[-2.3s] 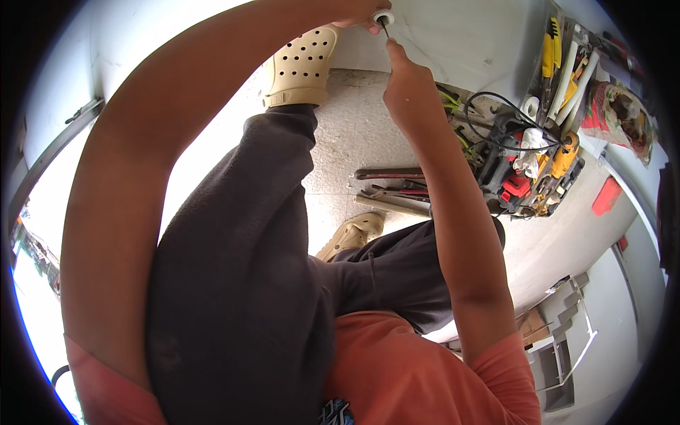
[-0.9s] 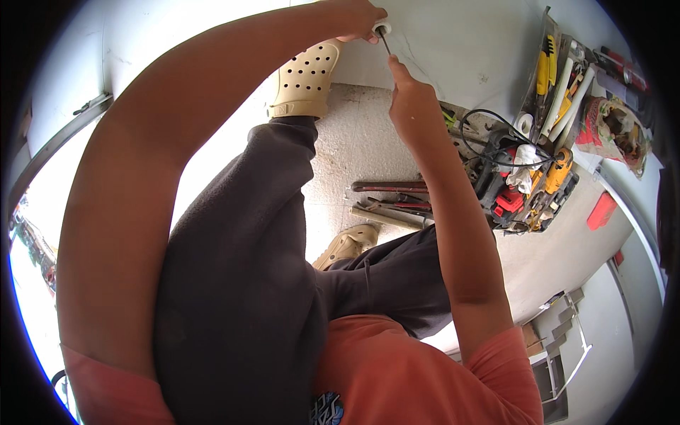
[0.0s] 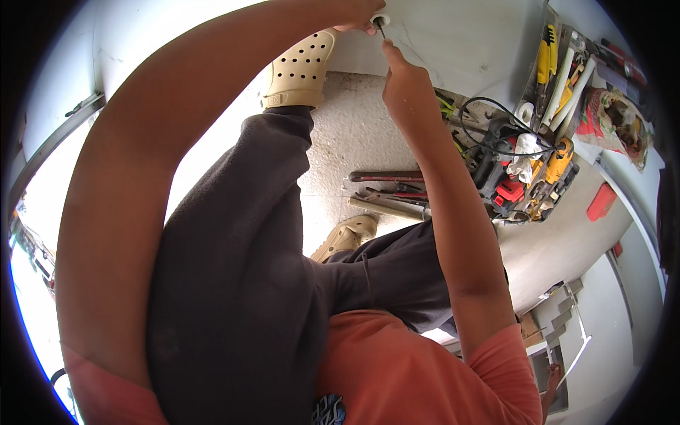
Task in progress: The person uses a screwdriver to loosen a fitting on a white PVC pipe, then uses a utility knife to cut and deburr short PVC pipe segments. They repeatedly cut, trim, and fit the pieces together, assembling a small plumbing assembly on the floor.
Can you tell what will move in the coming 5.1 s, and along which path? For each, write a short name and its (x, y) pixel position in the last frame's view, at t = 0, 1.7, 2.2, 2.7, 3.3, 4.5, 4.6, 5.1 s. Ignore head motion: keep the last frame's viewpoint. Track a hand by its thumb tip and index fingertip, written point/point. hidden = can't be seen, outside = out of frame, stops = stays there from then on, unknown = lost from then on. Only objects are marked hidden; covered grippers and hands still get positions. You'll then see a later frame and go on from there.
left hand: (368, 32)/(368, 8) (363, 31)/(367, 4) (366, 31)/(370, 1) (366, 28)/(369, 2) (368, 26)/outside (367, 37)/(378, 7) (366, 37)/(379, 7) (361, 14)/outside

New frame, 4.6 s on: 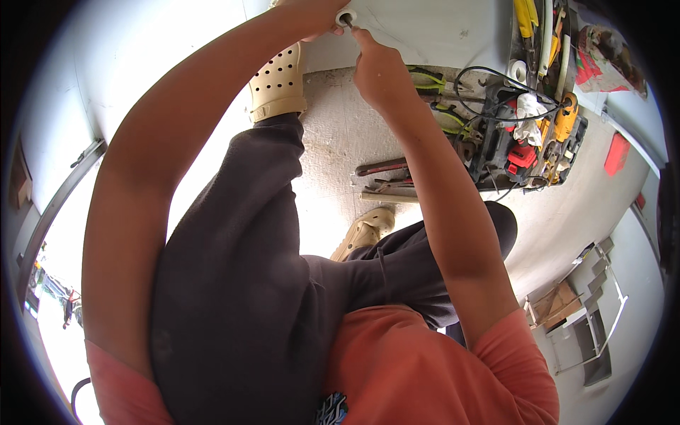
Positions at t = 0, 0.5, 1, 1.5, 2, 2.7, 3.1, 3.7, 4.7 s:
long hacksaw blade: (352, 27) (353, 30) (352, 31) (354, 36) (349, 32) (348, 32) (351, 32) (358, 45) (355, 36)
white PVC pipe assembly with elbows: (344, 18) (335, 9) (328, 3) (328, 3) (328, 3) (328, 3) (332, 19) (345, 21) (339, 13)
left hand: (337, 31)/outside (324, 10)/outside (193, 200)/(189, 197) (222, 115)/(221, 109) (210, 135)/(211, 129) (180, 203)/(181, 200) (302, 21)/outside (338, 26)/(349, 7) (335, 19)/(344, 3)
right hand: (366, 62)/(360, 36) (373, 69)/(362, 40) (369, 65)/(362, 42) (372, 72)/(363, 46) (367, 71)/(357, 48) (363, 67)/(356, 42) (368, 66)/(358, 45) (375, 87)/(368, 60) (368, 63)/(359, 38)

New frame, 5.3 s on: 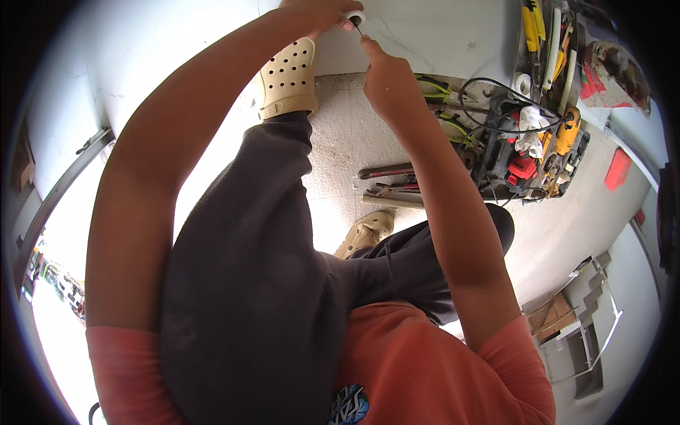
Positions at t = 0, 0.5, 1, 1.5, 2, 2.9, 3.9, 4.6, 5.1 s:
long hacksaw blade: (360, 32) (366, 42) (362, 37) (360, 38) (360, 32) (366, 43) stops
right hand: (376, 66)/(368, 42) (377, 75)/(371, 51) (373, 69)/(367, 46) (372, 74)/(367, 50) (371, 66)/(366, 45) (377, 80)/(372, 56) (380, 83)/(376, 55) (377, 87)/(371, 57) (376, 83)/(371, 57)

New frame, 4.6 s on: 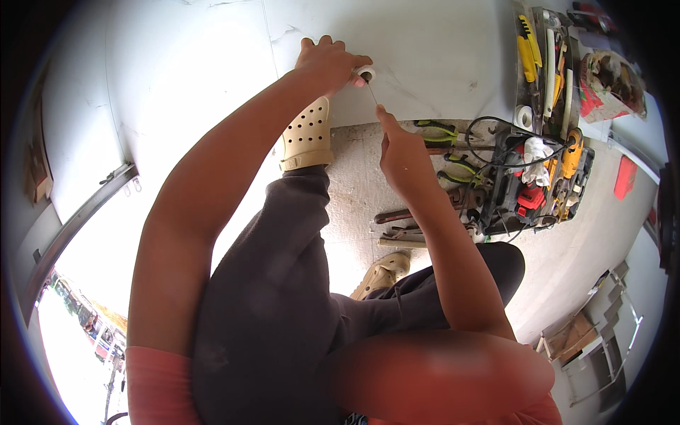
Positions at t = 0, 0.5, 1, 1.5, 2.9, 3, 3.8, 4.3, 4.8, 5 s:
long hacksaw blade: (375, 99) (377, 95) (371, 80) (371, 89) (373, 88) (375, 92) (373, 82) (368, 88) (399, 119) (445, 122)
white PVC pipe assembly with elbows: (363, 73) (361, 71) (358, 71) (357, 69) (352, 69) (353, 70) (341, 68) (340, 67) (334, 64) (298, 62)
left hand: (363, 83)/(365, 61) (361, 81)/(361, 59) (359, 81)/(359, 58) (359, 83)/(357, 59) (351, 80)/(354, 57) (350, 79)/(354, 57) (341, 77)/(347, 54) (337, 78)/(345, 55) (338, 74)/(344, 53) (342, 74)/(347, 53)
right hand: (388, 138)/(381, 108) (387, 133)/(381, 107) (381, 117)/(375, 89) (380, 125)/(374, 100) (376, 127)/(373, 98) (376, 129)/(374, 101) (363, 115)/(369, 90) (356, 123)/(363, 98) (388, 150)/(393, 128) (424, 143)/(432, 127)

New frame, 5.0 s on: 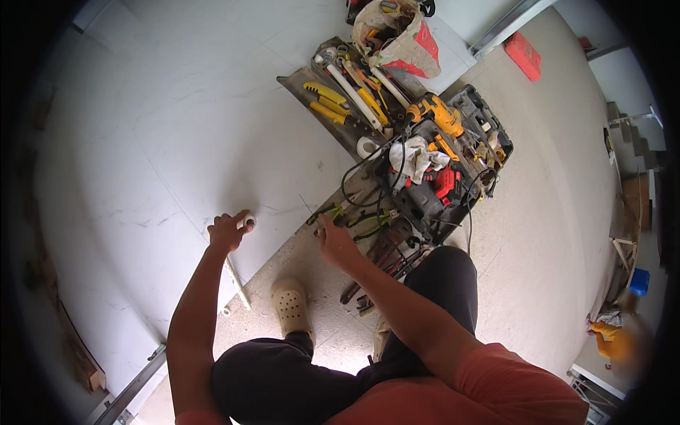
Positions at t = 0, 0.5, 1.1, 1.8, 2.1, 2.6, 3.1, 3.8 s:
long hacksaw blade: (312, 210) (312, 203) (292, 206) (308, 253) (318, 267) (317, 268) (319, 270) (296, 290)
yellow utility knife: (371, 104) (371, 104) (371, 104) (371, 104) (371, 104) (369, 93) (373, 91) (306, 191)
left hand: (251, 227)/(246, 210) (252, 232)/(250, 212) (294, 194)/(293, 190) (316, 244)/(315, 242) (319, 254)/(318, 252) (316, 253)/(313, 254) (316, 255)/(304, 261) (296, 209)/(304, 196)
right hand: (321, 231)/(321, 216) (329, 196)/(312, 200) (304, 202)/(294, 210) (376, 97)/(380, 90) (380, 106)/(382, 102) (375, 106)/(385, 105) (380, 88)/(382, 89) (320, 197)/(320, 188)

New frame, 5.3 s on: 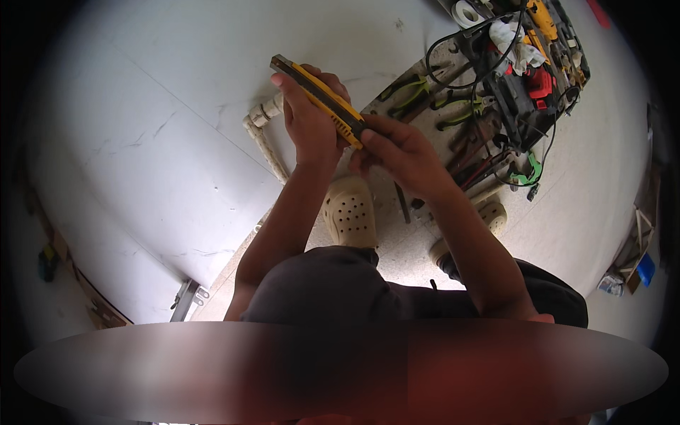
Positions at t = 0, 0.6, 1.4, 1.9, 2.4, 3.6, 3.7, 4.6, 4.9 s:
long hacksaw blade: (401, 199) (401, 199) (401, 199) (401, 199) (401, 199) (401, 199) (387, 160) (359, 132) (372, 117)
yellow utility knife: (319, 101) (307, 100) (307, 98) (312, 104) (281, 94) (335, 124) (335, 124) (363, 146) (366, 152)
short snap-off knife blade: hidden hidden (320, 105) (322, 108) (332, 122) (346, 69) stops
small black knife end cap: (360, 133) (345, 134) (352, 154) hidden hidden (367, 146) (367, 146) hidden hidden
left hand: (269, 75)/(319, 75) (258, 69)/(305, 76) (265, 71)/(308, 73) (269, 82)/(315, 84) (234, 80)/(278, 73) (322, 87)/(345, 108) (321, 87)/(344, 108) (351, 101)/(389, 126) (357, 105)/(394, 135)
right hand: (366, 131)/(345, 124) (351, 136)/(343, 143) (353, 152)/(365, 144) (342, 124)/(340, 133) (352, 137)/(351, 144) (385, 126)/(391, 120) (380, 132)/(388, 123) (381, 70)/(380, 75) (407, 31)/(402, 41)

